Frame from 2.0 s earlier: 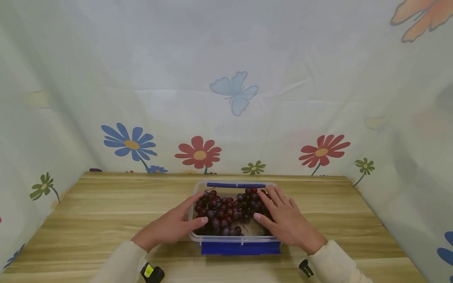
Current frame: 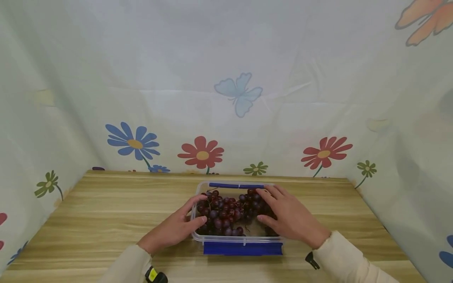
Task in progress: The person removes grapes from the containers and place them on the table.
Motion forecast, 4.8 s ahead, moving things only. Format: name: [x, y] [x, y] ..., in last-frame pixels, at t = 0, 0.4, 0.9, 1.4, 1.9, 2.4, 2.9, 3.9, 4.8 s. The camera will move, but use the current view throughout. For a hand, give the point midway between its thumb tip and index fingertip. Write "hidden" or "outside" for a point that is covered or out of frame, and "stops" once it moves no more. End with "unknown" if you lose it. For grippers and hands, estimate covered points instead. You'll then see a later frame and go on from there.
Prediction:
right hand: [252, 202] [247, 202] [244, 205] [241, 207] [241, 208] [241, 207] stops

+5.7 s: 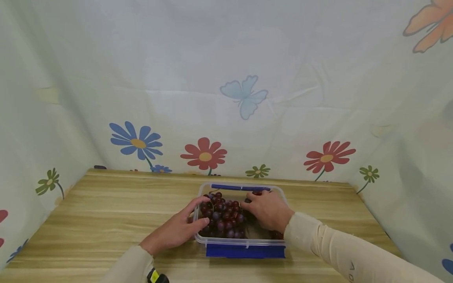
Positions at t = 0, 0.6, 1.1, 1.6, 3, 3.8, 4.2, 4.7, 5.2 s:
elongated bunch of dark red grapes: [261, 215] [262, 215] [262, 215] [262, 214] [266, 212] [267, 201] [269, 195] [275, 188] [287, 185]
right hand: [244, 208] [243, 209] [244, 210] [244, 210] [248, 202] [253, 182] [255, 176] [263, 169] [275, 166]

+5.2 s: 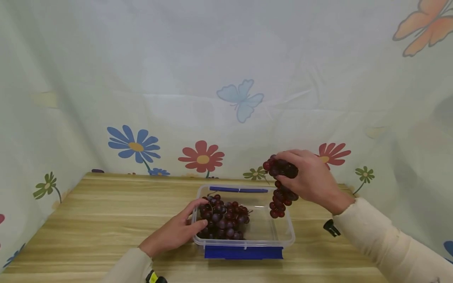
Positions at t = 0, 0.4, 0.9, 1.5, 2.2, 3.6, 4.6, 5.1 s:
elongated bunch of dark red grapes: [282, 186] [294, 187] [307, 190] [315, 195] [321, 198] [318, 222] stops
right hand: [271, 168] [281, 168] [295, 172] [302, 176] [309, 178] [305, 201] [302, 202] [301, 200]

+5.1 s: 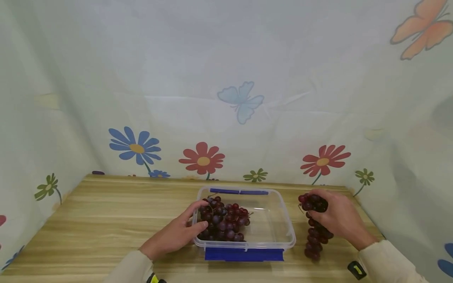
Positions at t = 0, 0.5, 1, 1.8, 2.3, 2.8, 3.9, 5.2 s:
elongated bunch of dark red grapes: [317, 226] [313, 223] [311, 223] [305, 224] [303, 223] stops
right hand: [301, 202] [299, 199] [297, 200] [291, 202] [287, 202] [284, 204] [281, 200] [282, 192]

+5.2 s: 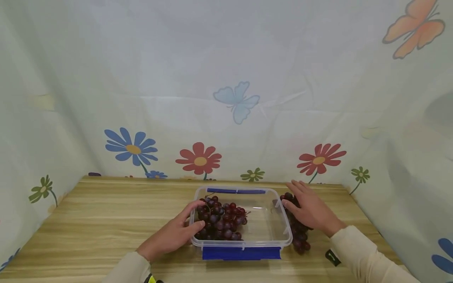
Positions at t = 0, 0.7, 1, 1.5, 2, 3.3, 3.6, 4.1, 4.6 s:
right hand: [279, 191] [259, 193] [252, 194] [241, 199] [233, 209] [226, 222] [226, 221] [228, 222] [231, 224]

